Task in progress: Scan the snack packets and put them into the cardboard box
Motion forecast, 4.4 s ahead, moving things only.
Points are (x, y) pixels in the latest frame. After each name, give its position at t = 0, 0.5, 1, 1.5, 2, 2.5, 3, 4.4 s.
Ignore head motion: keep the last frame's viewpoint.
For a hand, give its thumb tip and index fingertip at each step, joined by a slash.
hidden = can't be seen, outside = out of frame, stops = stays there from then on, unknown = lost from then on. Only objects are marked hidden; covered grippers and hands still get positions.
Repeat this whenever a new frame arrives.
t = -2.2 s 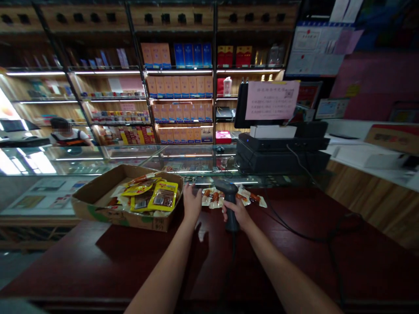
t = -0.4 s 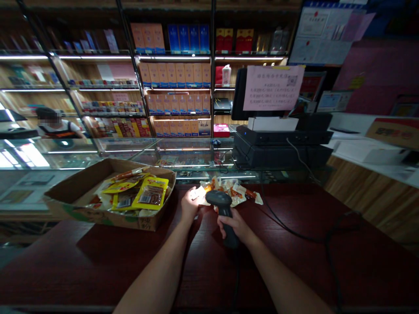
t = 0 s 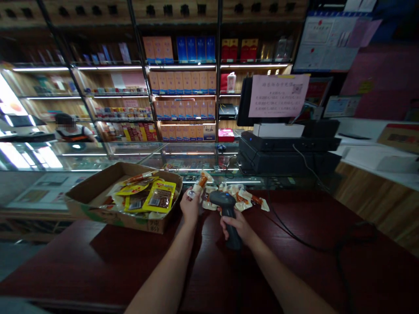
black handheld barcode scanner: (227, 208) (207, 195) (228, 201) (232, 206) (235, 204) (236, 204) (230, 202) (242, 201)
small white and orange snack packet: hidden hidden (210, 198) (205, 198) (204, 192) (205, 192) (200, 188) (172, 180)
right hand: (222, 217)/(220, 212) (201, 205)/(199, 198) (223, 207)/(224, 210) (227, 212)/(226, 208) (230, 210)/(229, 206) (230, 209)/(231, 208) (225, 208)/(227, 210) (236, 205)/(238, 207)

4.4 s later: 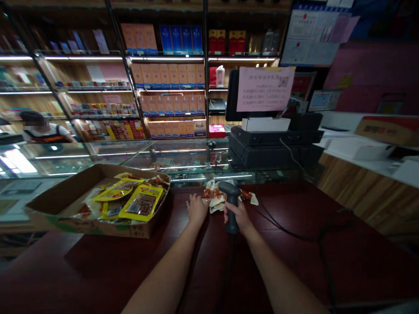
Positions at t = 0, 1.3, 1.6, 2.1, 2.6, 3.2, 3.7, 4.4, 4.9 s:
black handheld barcode scanner: (231, 198) (229, 199) (230, 198) (229, 198) (190, 188) (189, 191) (239, 197) (233, 201) (232, 202)
small white and orange snack packet: (208, 193) (203, 192) (204, 192) (200, 188) (150, 177) (141, 182) (146, 184) stops
small white and orange snack packet: hidden hidden hidden hidden hidden hidden (213, 193) (199, 194) (201, 193)
left hand: (209, 200)/(203, 199) (199, 202)/(197, 197) (199, 202)/(198, 198) (197, 200)/(194, 195) (153, 186)/(146, 181) (158, 186)/(139, 178) (215, 193)/(209, 199) (191, 198)/(188, 201) (193, 197)/(190, 200)
right hand: (225, 202)/(227, 205) (223, 204)/(225, 203) (224, 202)/(225, 202) (223, 204)/(225, 204) (183, 195)/(184, 190) (181, 198)/(182, 193) (232, 200)/(233, 199) (228, 206)/(228, 203) (227, 207)/(227, 205)

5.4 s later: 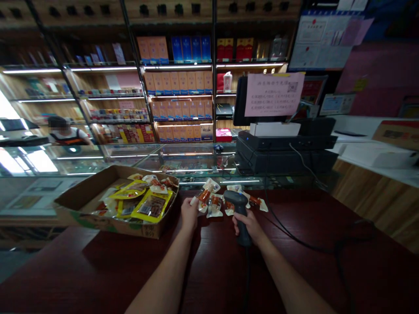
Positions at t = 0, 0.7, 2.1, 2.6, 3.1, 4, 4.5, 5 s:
black handheld barcode scanner: (238, 208) (191, 191) (228, 213) (228, 214) (229, 212) (177, 195) (232, 197) (254, 196)
small white and orange snack packet: (206, 194) (160, 181) (165, 184) (165, 184) (165, 184) hidden hidden hidden
small white and orange snack packet: (215, 205) hidden (210, 193) (211, 196) (210, 194) (145, 186) (153, 184) (153, 184)
left hand: (197, 198)/(195, 201) (155, 180)/(150, 178) (208, 201)/(203, 199) (208, 205)/(204, 201) (205, 198)/(200, 203) (143, 189)/(135, 190) (214, 202)/(210, 201) (243, 205)/(237, 193)
right hand: (233, 212)/(234, 211) (185, 199)/(185, 194) (225, 223)/(223, 216) (225, 222)/(224, 217) (225, 218)/(222, 213) (169, 205)/(171, 200) (226, 203)/(225, 200) (248, 197)/(247, 196)

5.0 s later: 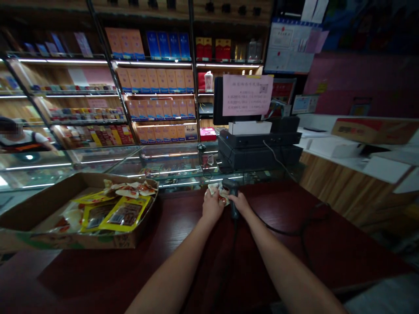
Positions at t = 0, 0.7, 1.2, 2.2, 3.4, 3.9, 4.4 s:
black handheld barcode scanner: (233, 192) (193, 200) (208, 199) (205, 203) (164, 198) (206, 199) (205, 203)
small white and orange snack packet: (215, 191) (176, 199) (178, 199) (177, 197) hidden (106, 191) hidden
small white and orange snack packet: (223, 198) (185, 212) (183, 193) (183, 193) (183, 193) (177, 196) (181, 196)
left hand: (224, 202)/(218, 191) (181, 205)/(173, 209) (181, 208)/(180, 207) (164, 205)/(165, 204) unknown
right hand: (227, 194)/(227, 193) (188, 206)/(187, 205) (203, 205)/(204, 202) (200, 209)/(201, 206) (156, 208)/(157, 204) (200, 205)/(201, 200) (199, 209)/(201, 205)

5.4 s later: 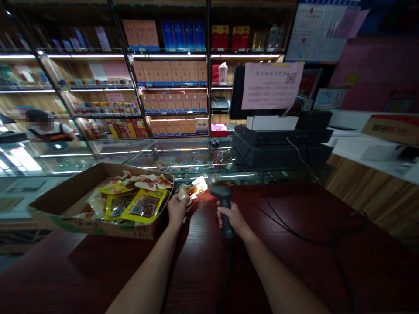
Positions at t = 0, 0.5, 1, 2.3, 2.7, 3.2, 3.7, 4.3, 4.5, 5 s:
black handheld barcode scanner: (223, 201) (222, 199) (178, 187) (222, 200) (222, 201) (222, 201) (219, 198) (175, 185) (175, 187) (225, 194)
small white and orange snack packet: (192, 189) (191, 186) (121, 187) (130, 180) hidden hidden hidden hidden hidden hidden
small white and orange snack packet: (182, 193) (182, 193) (182, 193) (190, 198) (190, 193) (191, 192) (193, 193) (120, 180) stops
left hand: (189, 196)/(186, 195) (187, 192)/(184, 191) (121, 180)/(119, 184) (188, 203)/(185, 195) (188, 199)/(184, 194) (188, 199)/(184, 194) (191, 199)/(187, 194) (122, 177)/(102, 173) (119, 181)/(97, 174) (201, 194)/(196, 190)
right hand: (218, 207)/(219, 203) (216, 204)/(216, 199) (170, 197)/(171, 192) (217, 206)/(217, 201) (217, 207)/(217, 203) (217, 208)/(217, 203) (215, 205)/(214, 204) (167, 195)/(168, 189) (168, 197)/(169, 190) (219, 199)/(219, 195)

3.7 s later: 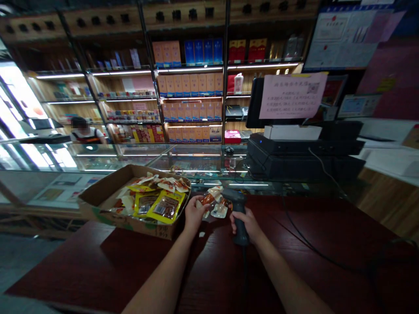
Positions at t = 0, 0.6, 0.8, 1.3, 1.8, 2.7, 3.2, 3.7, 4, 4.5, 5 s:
black handheld barcode scanner: (237, 206) (197, 189) (197, 191) (243, 202) (235, 212) (233, 214) (227, 200) (201, 189) (203, 197) (228, 227) (225, 225)
small white and orange snack packet: (209, 198) (146, 181) (145, 181) (145, 181) hidden hidden hidden hidden hidden hidden hidden
small white and orange snack packet: (221, 208) (221, 208) (221, 208) (221, 208) (221, 200) (217, 202) (189, 193) (162, 184) (145, 179) stops
left hand: (208, 204)/(204, 199) (149, 179)/(134, 174) (148, 182)/(131, 175) (217, 200)/(212, 196) (217, 208)/(213, 203) (216, 207)/(211, 203) unknown
right hand: (232, 212)/(232, 211) (190, 198)/(190, 193) (190, 200)/(190, 194) (237, 206)/(236, 203) (231, 221)/(230, 215) (230, 223)/(229, 217) (223, 206)/(221, 201) (194, 199)/(194, 192) (197, 208)/(197, 200) (223, 231)/(221, 228) (219, 231)/(218, 228)

